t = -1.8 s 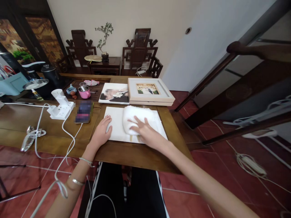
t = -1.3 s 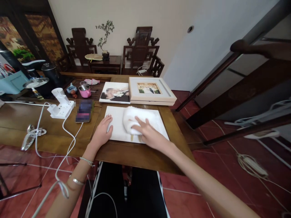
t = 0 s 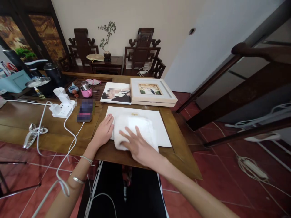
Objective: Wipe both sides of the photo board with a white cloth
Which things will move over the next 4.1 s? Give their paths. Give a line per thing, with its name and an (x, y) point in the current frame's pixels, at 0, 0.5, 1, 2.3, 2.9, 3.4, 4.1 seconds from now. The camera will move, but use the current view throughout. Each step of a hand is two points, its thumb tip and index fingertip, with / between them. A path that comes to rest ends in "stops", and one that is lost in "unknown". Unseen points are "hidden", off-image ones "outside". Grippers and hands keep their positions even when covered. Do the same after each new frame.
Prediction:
white fluffy cloth: (134, 133) (131, 113) (137, 133) (122, 110) (161, 137) (152, 113) (155, 120)
right hand: (136, 146)/(120, 143) (131, 125)/(119, 121) (142, 146)/(126, 144) (119, 114)/(110, 111) (172, 157)/(155, 154) (153, 123)/(143, 120) (161, 133)/(152, 133)

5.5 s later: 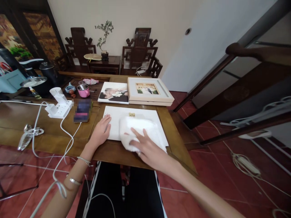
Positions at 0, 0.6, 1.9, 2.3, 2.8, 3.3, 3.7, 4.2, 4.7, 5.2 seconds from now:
white fluffy cloth: (140, 134) (136, 116) (134, 124) (122, 126) (133, 115) (134, 109) (160, 135) (151, 115) (157, 133) (153, 122)
left hand: (111, 124)/(114, 118) (110, 125)/(113, 118) (110, 125)/(114, 118) (104, 120)/(107, 111) (111, 125)/(114, 120) stops
right hand: (144, 149)/(129, 146) (139, 128)/(124, 126) (139, 136)/(123, 133) (120, 137)/(107, 136) (133, 125)/(122, 122) (136, 117)/(126, 116) (174, 151)/(155, 145) (158, 127)/(141, 124) (172, 151)/(154, 149) (163, 137)/(147, 133)

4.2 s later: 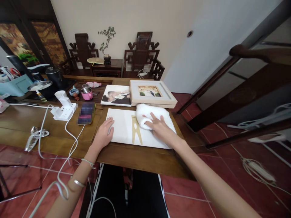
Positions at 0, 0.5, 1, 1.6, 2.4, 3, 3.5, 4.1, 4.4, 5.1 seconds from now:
white fluffy cloth: (154, 117) (160, 135) (156, 125) (152, 116) (139, 116) (138, 137) (131, 125) (130, 119) (128, 136) (121, 112)
left hand: (113, 127)/(115, 121) (113, 127)/(116, 121) (113, 127)/(116, 121) (113, 127)/(116, 121) (113, 127)/(116, 121) (113, 128)/(116, 120) (112, 127)/(116, 120) (112, 124)/(113, 116) (107, 122)/(110, 113) (113, 127)/(116, 122)
right hand: (160, 130)/(144, 126) (175, 154)/(157, 152) (167, 139)/(150, 136) (155, 129)/(142, 123) (142, 129)/(128, 123) (143, 153)/(126, 150) (131, 141)/(118, 137) (128, 130)/(118, 125) (126, 150)/(113, 148) (118, 119)/(108, 115)

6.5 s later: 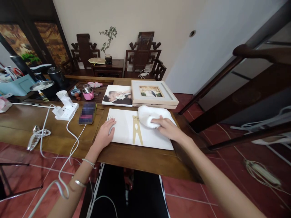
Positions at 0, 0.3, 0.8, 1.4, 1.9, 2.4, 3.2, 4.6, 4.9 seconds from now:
white fluffy cloth: (155, 117) (167, 148) (157, 113) (160, 133) (145, 129) (141, 115) (137, 118) (133, 139) (135, 118)
left hand: (114, 128)/(118, 123) (114, 128)/(118, 123) (114, 128)/(118, 123) (114, 128)/(118, 123) (114, 128)/(118, 123) (114, 128)/(118, 122) (115, 125)/(117, 118) (113, 123)/(116, 117) (115, 127)/(117, 119)
right hand: (161, 129)/(150, 129) (184, 169)/(162, 162) (161, 125)/(152, 124) (170, 145)/(153, 141) (145, 145)/(130, 139) (138, 128)/(129, 122) (135, 130)/(126, 126) (137, 154)/(124, 154) (132, 128)/(125, 124)

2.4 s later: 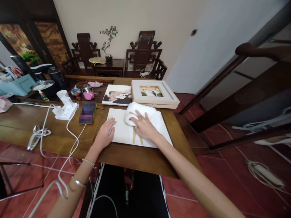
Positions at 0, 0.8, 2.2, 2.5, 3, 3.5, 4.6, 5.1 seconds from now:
white fluffy cloth: (141, 115) (137, 118) (133, 139) (136, 118) (136, 112) (167, 147) (161, 129) (157, 125)
left hand: (114, 128)/(118, 122) (115, 125)/(117, 118) (113, 123)/(116, 117) (115, 126)/(117, 119) stops
right hand: (139, 127)/(129, 122) (135, 130)/(126, 126) (137, 155)/(124, 154) (132, 128)/(125, 124) (137, 121)/(127, 118) (189, 163)/(169, 160) (170, 143)/(156, 142) (168, 137)/(154, 136)

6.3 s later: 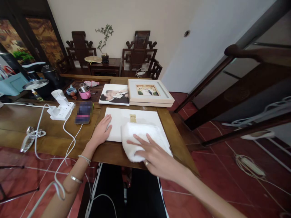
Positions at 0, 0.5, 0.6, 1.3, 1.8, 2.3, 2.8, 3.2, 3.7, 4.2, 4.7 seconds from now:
white fluffy cloth: (145, 142) (135, 116) (136, 126) (128, 115) (132, 130) (123, 127) (131, 114) (126, 110) (161, 139) (149, 112) (160, 141)
left hand: (112, 125)/(114, 117) (112, 125)/(113, 117) (112, 126)/(113, 118) (111, 125)/(113, 117) (111, 126)/(114, 117) (107, 119)/(109, 112) (113, 126)/(115, 119) stops
right hand: (151, 161)/(135, 160) (129, 127)/(123, 127) (131, 138)/(124, 138) (120, 124)/(115, 121) (129, 142)/(120, 143) (118, 142)/(110, 141) (124, 121)/(121, 122) (116, 111)/(115, 111) (158, 147)/(156, 150) (147, 117)/(144, 117) (158, 155)/(157, 160)

